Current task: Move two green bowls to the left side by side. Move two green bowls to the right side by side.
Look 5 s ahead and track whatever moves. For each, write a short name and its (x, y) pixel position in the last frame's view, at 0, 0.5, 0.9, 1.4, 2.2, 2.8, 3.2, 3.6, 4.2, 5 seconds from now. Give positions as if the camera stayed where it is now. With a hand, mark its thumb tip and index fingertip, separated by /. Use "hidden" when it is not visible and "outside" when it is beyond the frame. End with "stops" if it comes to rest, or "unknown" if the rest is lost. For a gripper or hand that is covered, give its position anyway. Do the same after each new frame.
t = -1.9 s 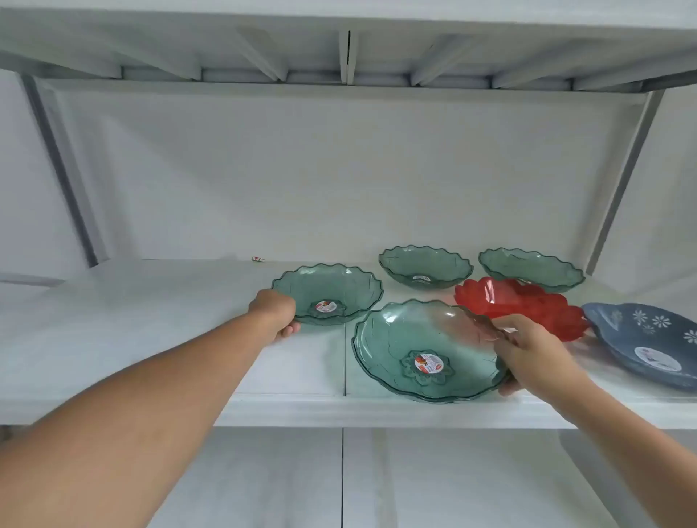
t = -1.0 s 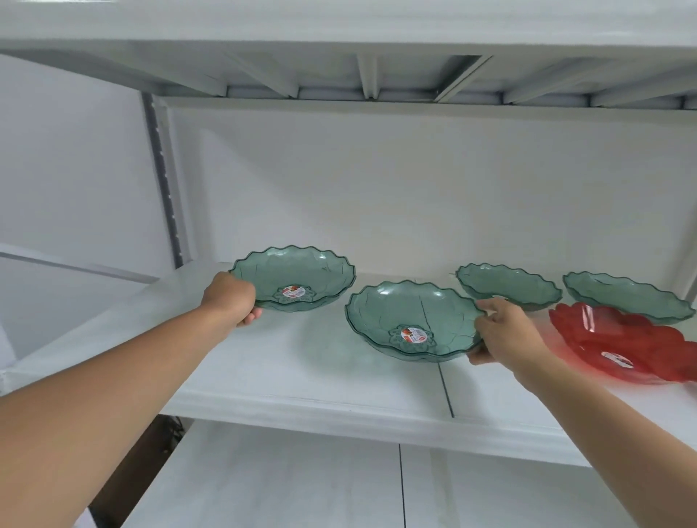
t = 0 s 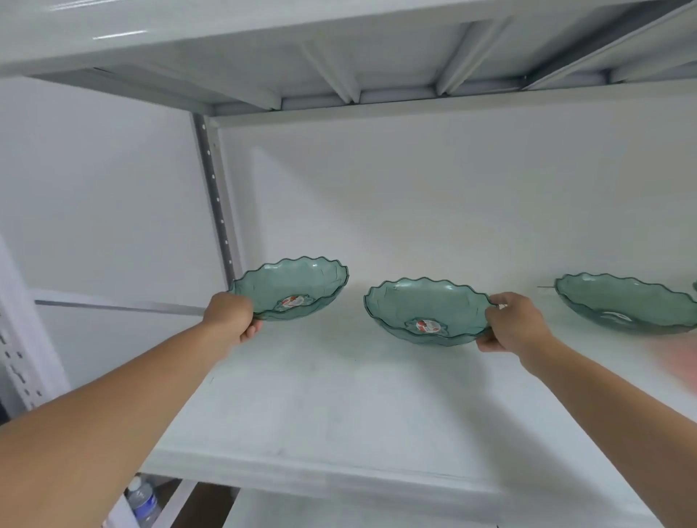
green scalloped bowl: (291, 288) (300, 293) stops
green scalloped bowl: (428, 311) (413, 302) (407, 303) (401, 301) stops
green scalloped bowl: (627, 303) (627, 303) (627, 303) (627, 303) (627, 303) (627, 303) (627, 303) (627, 303) (608, 304) (603, 271)
left hand: (240, 309)/(254, 310) (257, 303)/(269, 305) (257, 300)/(259, 314) (331, 271)/(326, 257) (606, 296)/(577, 282) outside/(668, 288) (647, 301)/(615, 291) (657, 293)/(623, 285) (616, 288)/(574, 290) (596, 284)/(579, 276)
right hand: (499, 319)/(485, 309) (466, 312)/(454, 304) (453, 299)/(454, 296) (426, 285)/(434, 274) outside outside outside outside outside outside

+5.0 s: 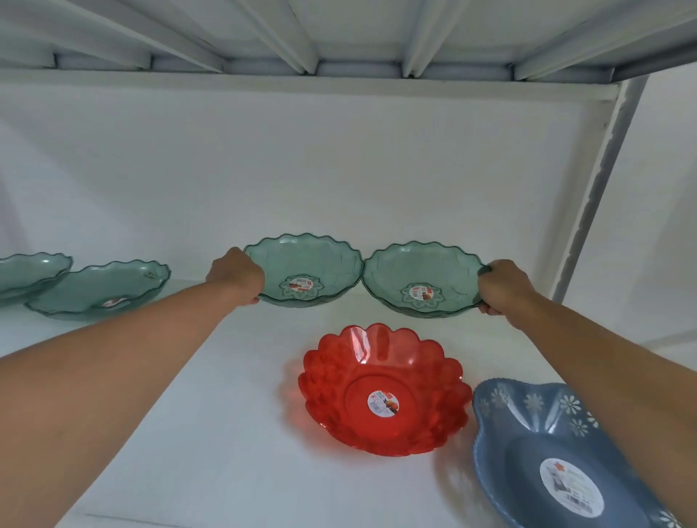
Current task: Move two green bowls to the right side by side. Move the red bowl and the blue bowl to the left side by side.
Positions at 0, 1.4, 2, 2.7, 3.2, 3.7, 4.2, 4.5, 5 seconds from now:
green scalloped bowl: (302, 269) outside outside (29, 277) (14, 273) stops
green scalloped bowl: (425, 279) (198, 276) (135, 271) (128, 287) (136, 280) stops
left hand: (246, 282)/(247, 273) outside outside outside (9, 243)/(33, 228) (89, 268)/(121, 252) (245, 324)/(269, 299) (328, 339)/(342, 316) (377, 341)/(382, 323)
right hand: (490, 281)/(481, 290) (227, 284)/(230, 288) (155, 278)/(155, 278) (149, 295)/(147, 295) (107, 260)/(135, 248) (133, 286)/(171, 278) (317, 375)/(341, 382) (446, 426)/(458, 410) (641, 491)/(641, 475)

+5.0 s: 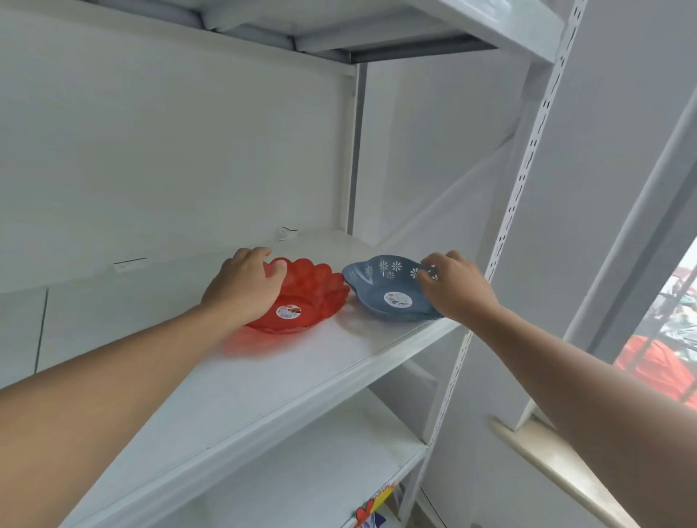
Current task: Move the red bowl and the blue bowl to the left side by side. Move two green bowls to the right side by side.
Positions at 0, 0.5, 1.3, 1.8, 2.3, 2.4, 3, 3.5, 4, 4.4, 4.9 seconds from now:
red scalloped bowl: (293, 295) (282, 295) (199, 294) outside hidden hidden hidden hidden hidden hidden hidden
blue flower-patterned bowl: (396, 288) (393, 290) (327, 281) (161, 346) outside outside outside outside outside stops
left hand: (280, 259)/(268, 252) (237, 281)/(213, 286) (119, 335)/(135, 333) outside unknown
right hand: (427, 270)/(423, 269) (437, 273)/(435, 266) (387, 277)/(376, 278) (256, 326)/(235, 330) outside outside outside outside outside outside outside

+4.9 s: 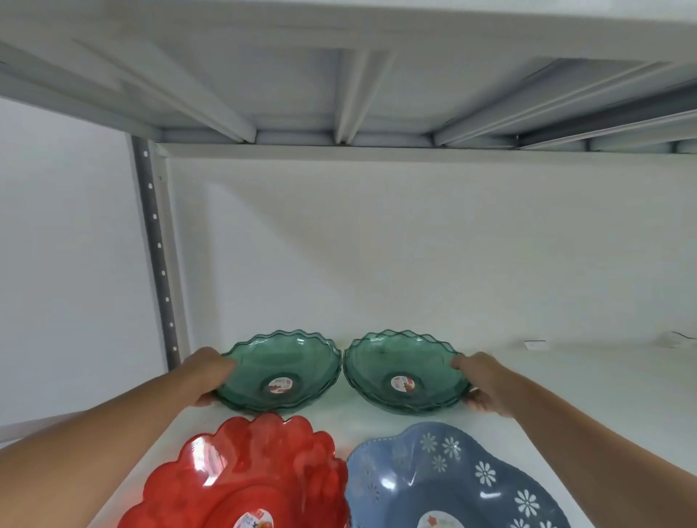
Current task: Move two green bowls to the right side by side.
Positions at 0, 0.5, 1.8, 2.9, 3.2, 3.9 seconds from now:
green scalloped bowl: (280, 376) (300, 348) (555, 343) (632, 363) stops
green scalloped bowl: (406, 376) (430, 360) outside outside outside outside
green scalloped bowl: (280, 370) (300, 342) (554, 337) (630, 357) (625, 355) (625, 355)
green scalloped bowl: (406, 370) (429, 354) outside outside stops
left hand: (233, 368)/(225, 380) (244, 351)/(253, 360) (517, 348)/(524, 350) (605, 346)/(600, 373) (627, 334)/(570, 348) (613, 390)/(574, 395)
right hand: (454, 371)/(459, 381) (484, 368)/(477, 371) outside outside outside outside

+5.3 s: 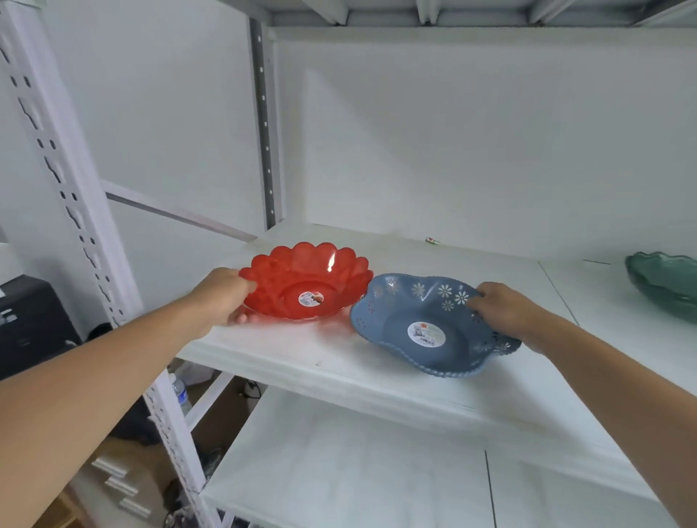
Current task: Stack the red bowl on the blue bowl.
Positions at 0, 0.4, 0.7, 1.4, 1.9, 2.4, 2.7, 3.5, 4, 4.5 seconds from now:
red scalloped bowl: (306, 282) (369, 271) (476, 292) outside outside outside outside outside outside outside
blue flower-patterned bowl: (429, 323) (511, 319) (661, 369) outside outside outside stops
left hand: (249, 291)/(255, 294) (310, 269)/(318, 274) (414, 288)/(420, 297) (643, 354)/(639, 360) outside outside outside outside outside outside
right hand: (473, 304)/(479, 315) (580, 323)/(577, 334) outside outside outside outside outside outside outside outside

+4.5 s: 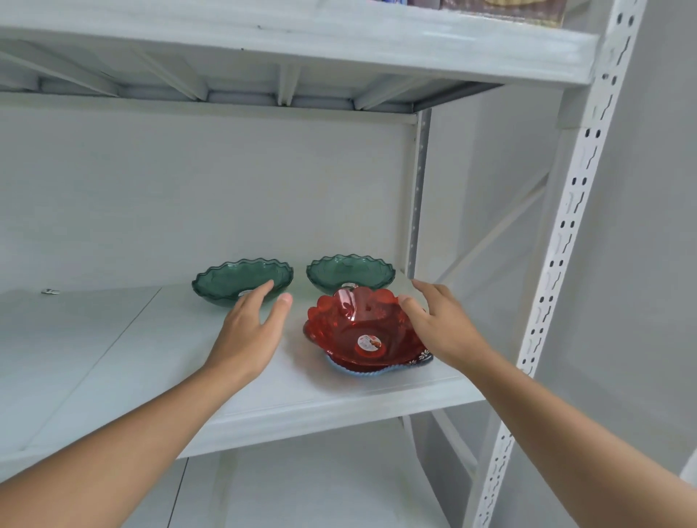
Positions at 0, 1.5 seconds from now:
left hand: (284, 294)/(271, 277) (107, 316)/(136, 294)
right hand: (404, 295)/(413, 281) (332, 346)/(354, 317)

